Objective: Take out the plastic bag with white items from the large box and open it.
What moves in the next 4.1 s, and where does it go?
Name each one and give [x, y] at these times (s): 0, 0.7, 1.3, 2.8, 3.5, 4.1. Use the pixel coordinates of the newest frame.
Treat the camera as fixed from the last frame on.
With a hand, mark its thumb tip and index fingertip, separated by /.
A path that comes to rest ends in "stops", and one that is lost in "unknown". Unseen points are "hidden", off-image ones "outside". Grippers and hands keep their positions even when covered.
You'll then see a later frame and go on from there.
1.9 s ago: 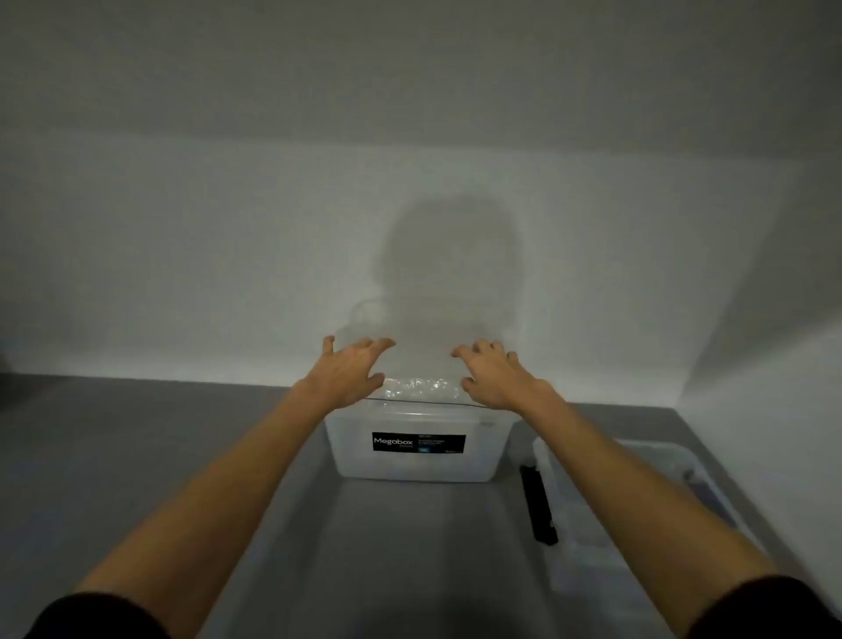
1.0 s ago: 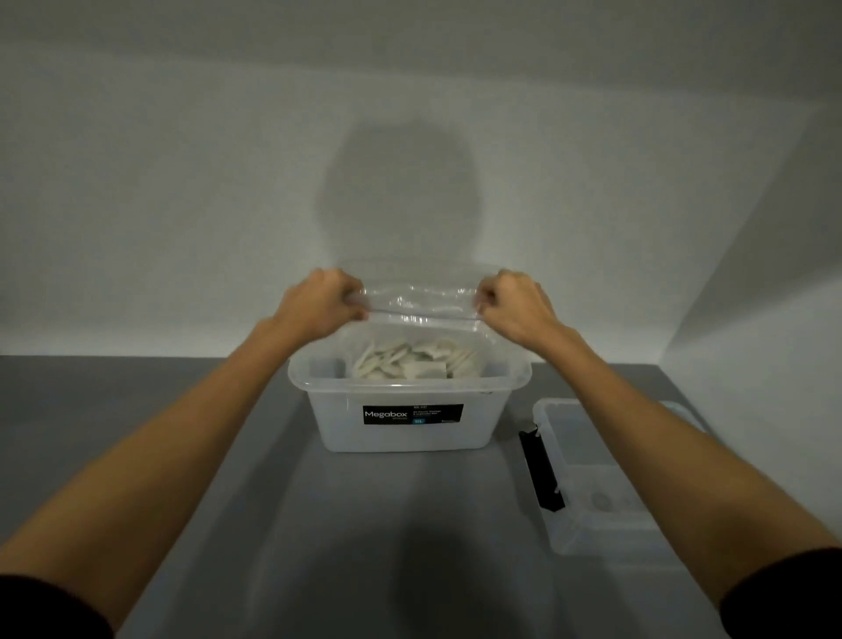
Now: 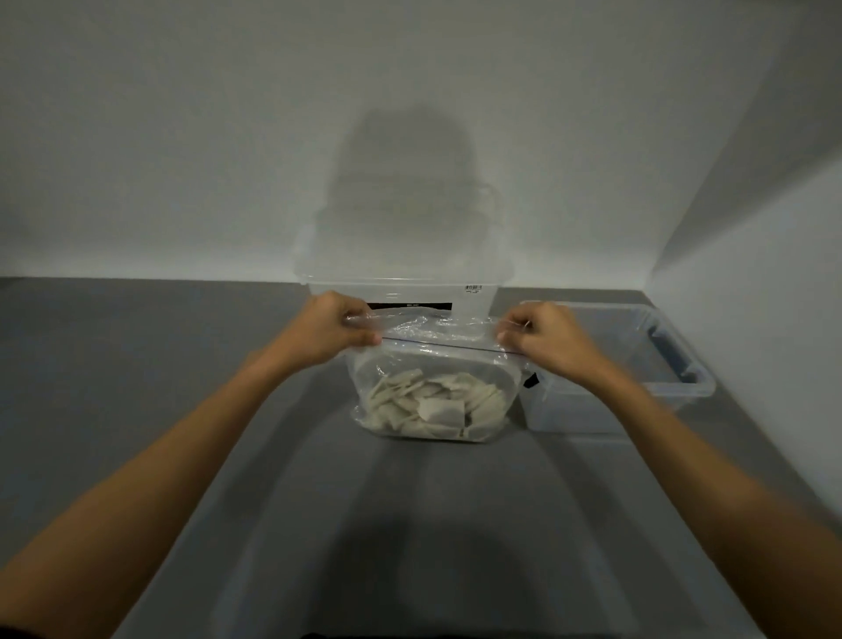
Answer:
left hand: [382, 340]/[367, 329] [372, 331]/[374, 321] [374, 305]/[375, 313] [446, 323]/[456, 320] [471, 310]/[474, 295] [435, 279]/[438, 288]
right hand: [502, 334]/[494, 338] [521, 346]/[512, 330] [510, 317]/[508, 315] [454, 321]/[446, 329] [472, 322]/[468, 324] [440, 342]/[436, 338]

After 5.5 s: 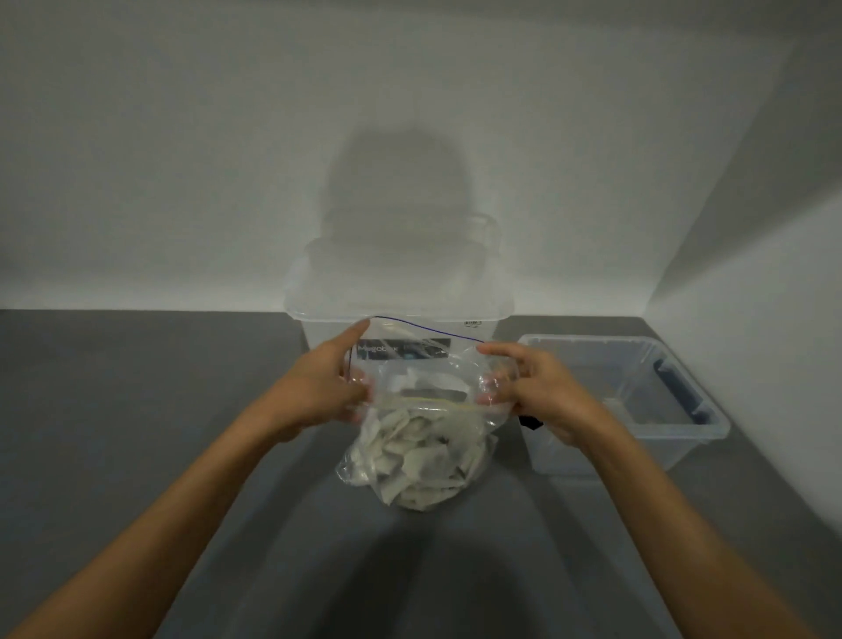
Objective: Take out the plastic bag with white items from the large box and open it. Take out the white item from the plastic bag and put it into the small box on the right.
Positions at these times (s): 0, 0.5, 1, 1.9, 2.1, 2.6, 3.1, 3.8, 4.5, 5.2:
clear zip bag of tea bags: [421, 422] [415, 453] [430, 435] [412, 455] [406, 459] [415, 450] [412, 450] [418, 445] stops
white tea bag: hidden hidden hidden hidden hidden hidden hidden hidden [385, 395] [426, 366]
left hand: [370, 388]/[372, 321] [384, 411]/[394, 418] [373, 426]/[369, 362] [372, 413]/[351, 398] [395, 437]/[399, 422] [361, 488]/[400, 385] [372, 471]/[391, 397] [411, 404]/[417, 380] [391, 392]/[380, 403] [424, 355]/[424, 359]
right hand: [493, 394]/[475, 352] [457, 421]/[464, 419] [498, 383]/[481, 386] [478, 395]/[475, 376] [441, 427]/[424, 428] [458, 477]/[447, 385] [454, 477]/[438, 402] [441, 423]/[444, 413] [436, 415]/[427, 418] [501, 375]/[487, 372]

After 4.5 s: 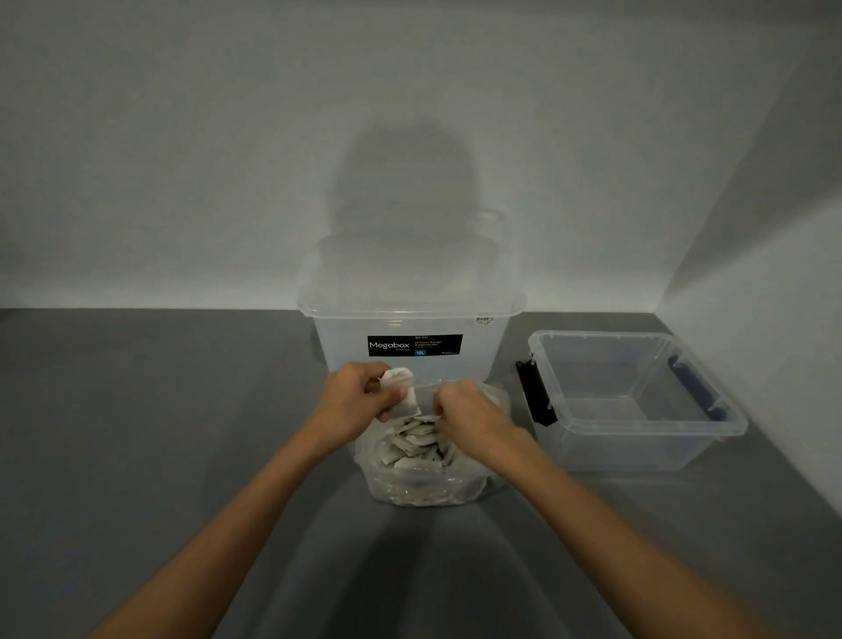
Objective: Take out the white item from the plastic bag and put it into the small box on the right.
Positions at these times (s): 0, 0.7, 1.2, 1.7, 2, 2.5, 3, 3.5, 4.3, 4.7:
white tea bag: [399, 391] [439, 363] [596, 338] [571, 386] hidden hidden hidden [551, 383] stops
white tea bag: hidden [499, 379] [626, 339] [581, 394] [573, 397] [572, 397] [576, 394] [569, 390] stops
left hand: [404, 388]/[393, 399] [438, 351]/[437, 355] [593, 327]/[595, 325] [567, 366]/[562, 363] [562, 363]/[560, 357] [557, 366]/[554, 363] [553, 364]/[557, 360] [583, 327]/[569, 333] [554, 317]/[545, 322] [446, 371]/[445, 375]
right hand: [449, 411]/[440, 414] [515, 371]/[502, 368] [650, 336]/[639, 336] [597, 384]/[590, 385] [588, 381]/[592, 386] [595, 385]/[593, 390] [597, 372]/[587, 370] [587, 376]/[584, 379] [611, 319]/[609, 328] [487, 347]/[482, 359]

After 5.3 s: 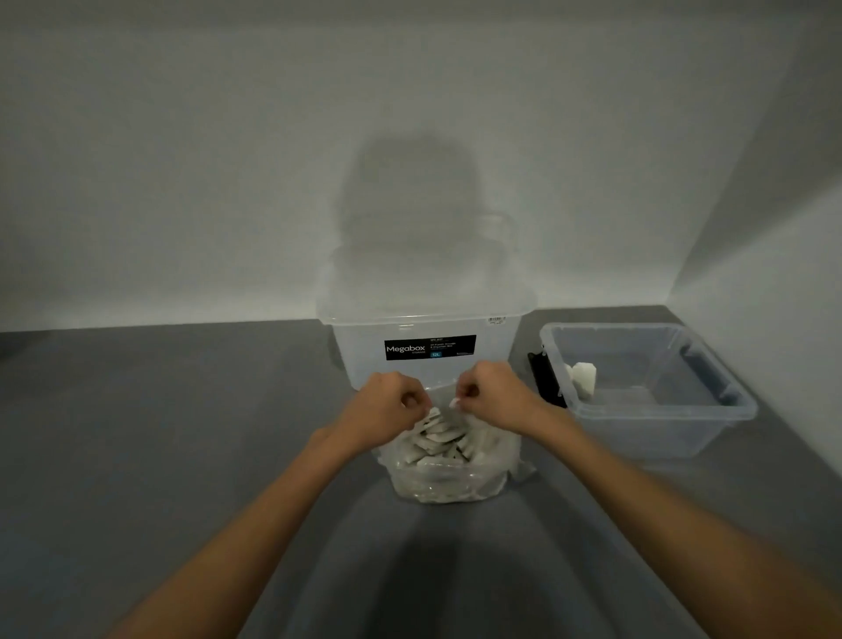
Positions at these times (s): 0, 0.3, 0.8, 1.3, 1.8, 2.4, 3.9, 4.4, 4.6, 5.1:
white tea bag: [457, 404] [467, 392] [461, 396] [426, 412] [416, 401] [565, 330] [616, 380] [609, 385] stops
white tea bag: hidden hidden hidden hidden [474, 396] [639, 329] [631, 382] stops
left hand: [420, 409]/[426, 410] [433, 387]/[442, 375] [454, 396]/[463, 381] [405, 392]/[423, 396] [413, 382]/[414, 383] [558, 310]/[564, 309] [604, 362]/[605, 350] [600, 360]/[597, 353] [598, 362]/[601, 350] [626, 335]/[621, 331]
right hand: [458, 400]/[459, 403] [468, 378]/[467, 379] [459, 386]/[454, 392] [485, 403]/[471, 398] [487, 382]/[491, 392] [662, 312]/[647, 317] [646, 350]/[634, 353] [637, 351]/[628, 353] [644, 351]/[634, 354] [638, 336]/[635, 334]

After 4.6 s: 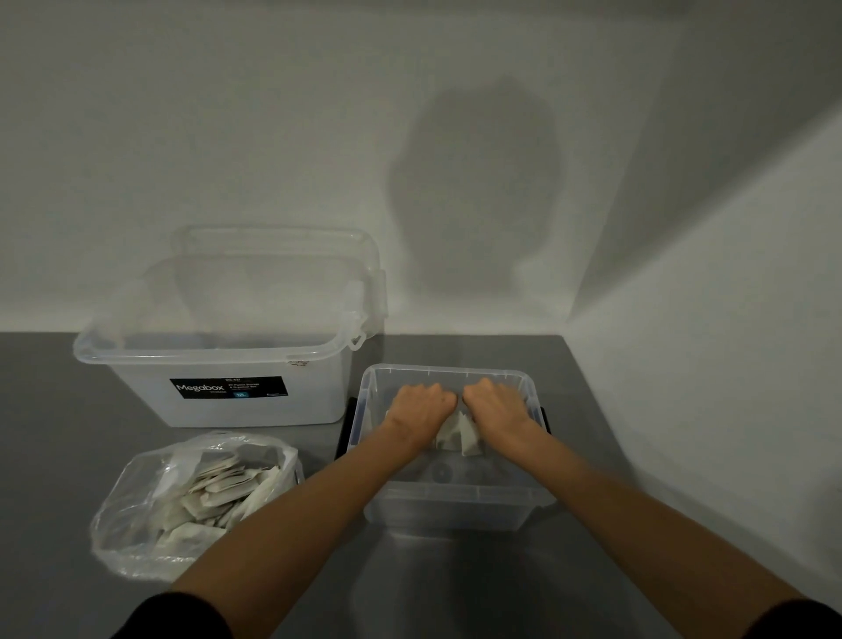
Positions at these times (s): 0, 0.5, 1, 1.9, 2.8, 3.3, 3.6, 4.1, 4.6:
white tea bag: hidden hidden hidden [187, 474] [133, 465] [162, 461] [226, 419] [398, 405] [449, 423]
white tea bag: hidden hidden hidden hidden hidden [222, 463] [283, 437] [414, 404] [493, 425]
left hand: [435, 409]/[444, 395] [429, 392]/[434, 383] [193, 432]/[197, 438] [162, 455]/[178, 448] [137, 440]/[141, 445] [155, 427]/[171, 439] [229, 425]/[245, 412] [413, 387]/[413, 391] [447, 404]/[454, 396]
right hand: [482, 401]/[476, 402] [452, 390]/[456, 386] [241, 404]/[249, 410] [214, 466]/[201, 471] [224, 474]/[230, 478] [218, 442]/[199, 444] [282, 410]/[281, 406] [413, 368]/[414, 367] [499, 399]/[490, 403]

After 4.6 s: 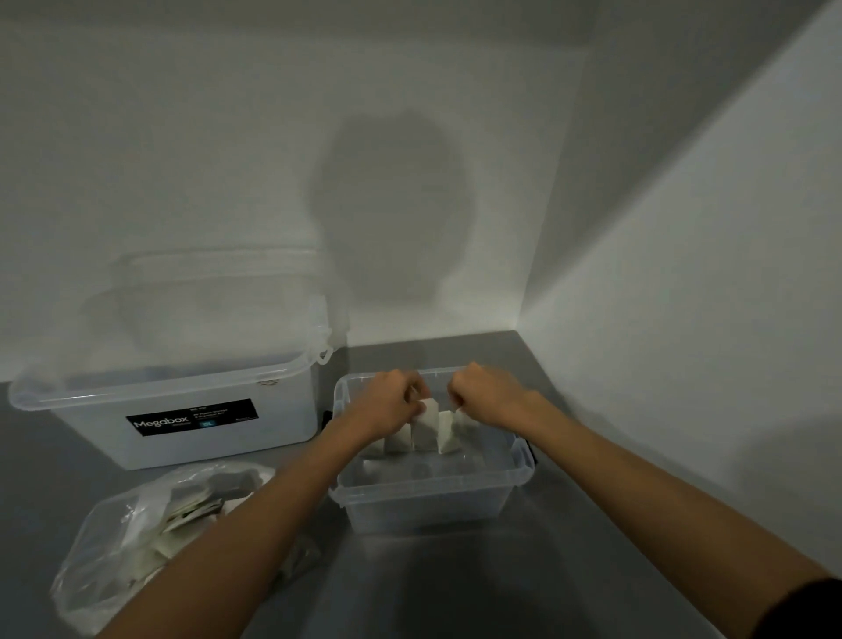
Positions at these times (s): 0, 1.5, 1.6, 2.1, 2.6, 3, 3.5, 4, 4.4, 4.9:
white tea bag: [425, 423] [443, 427] [448, 424] stops
left hand: [421, 405]/[426, 397] [445, 425]/[447, 423] [451, 423]/[453, 421] [459, 421]/[460, 414] [454, 393]/[458, 388] [296, 405]/[302, 400] [151, 512]/[164, 513] [136, 499]/[149, 504] [134, 462]/[152, 507] [132, 475]/[150, 461]
right hand: [468, 394]/[460, 399] [464, 370]/[462, 376] [470, 358]/[472, 363] [494, 364]/[489, 363] [491, 359]/[483, 357] [357, 359]/[350, 359] [202, 501]/[197, 510] [186, 510]/[181, 517] [153, 496]/[143, 490] [169, 469]/[152, 452]

